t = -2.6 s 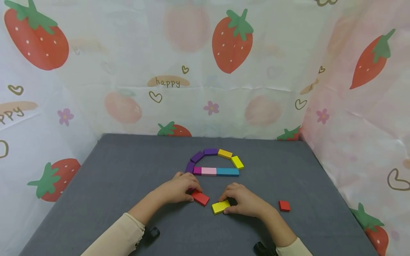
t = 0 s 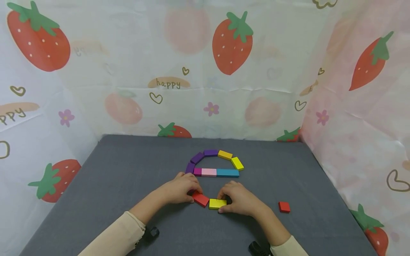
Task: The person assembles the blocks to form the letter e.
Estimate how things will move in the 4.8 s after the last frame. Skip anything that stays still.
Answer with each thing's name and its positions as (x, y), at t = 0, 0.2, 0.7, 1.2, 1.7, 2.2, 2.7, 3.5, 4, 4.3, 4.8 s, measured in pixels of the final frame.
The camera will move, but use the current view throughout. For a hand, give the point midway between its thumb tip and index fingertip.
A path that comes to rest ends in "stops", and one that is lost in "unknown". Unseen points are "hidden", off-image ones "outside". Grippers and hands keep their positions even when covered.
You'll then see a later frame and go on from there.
left hand: (196, 193) (196, 193) (196, 193) (196, 193) (197, 194) (205, 194) (208, 195) (210, 197) stops
right hand: (214, 201) (214, 201) (214, 201) (214, 201) (213, 201) (214, 200) (219, 196) (240, 187) (245, 193) (247, 199) (248, 202)

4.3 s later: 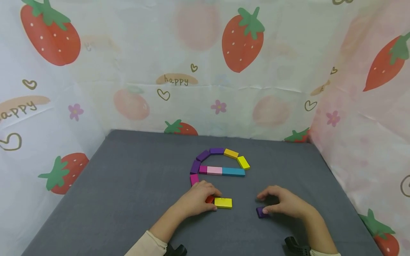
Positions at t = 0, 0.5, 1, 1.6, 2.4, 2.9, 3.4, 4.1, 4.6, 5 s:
small purple square block: (262, 212) (262, 212) (262, 212) (262, 211) (261, 210) (256, 201) (246, 200) (238, 202) stops
right hand: (253, 199) (254, 203) (255, 206) (254, 204) (253, 204) (248, 197) (238, 196) (231, 197) stops

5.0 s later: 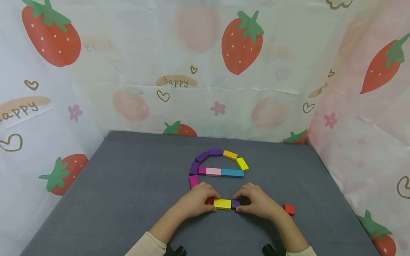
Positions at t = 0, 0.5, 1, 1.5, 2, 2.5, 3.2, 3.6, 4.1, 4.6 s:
right hand: (228, 200) (228, 200) (228, 200) (230, 197) (250, 188) (267, 191) (277, 200) stops

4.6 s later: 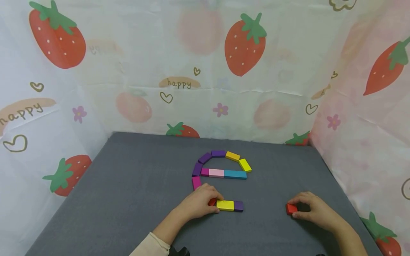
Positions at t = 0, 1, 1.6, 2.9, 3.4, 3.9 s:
small red square block: (291, 209) (276, 200) (263, 197) (248, 203) stops
right hand: (280, 204) (266, 195) (254, 193) (240, 199) stops

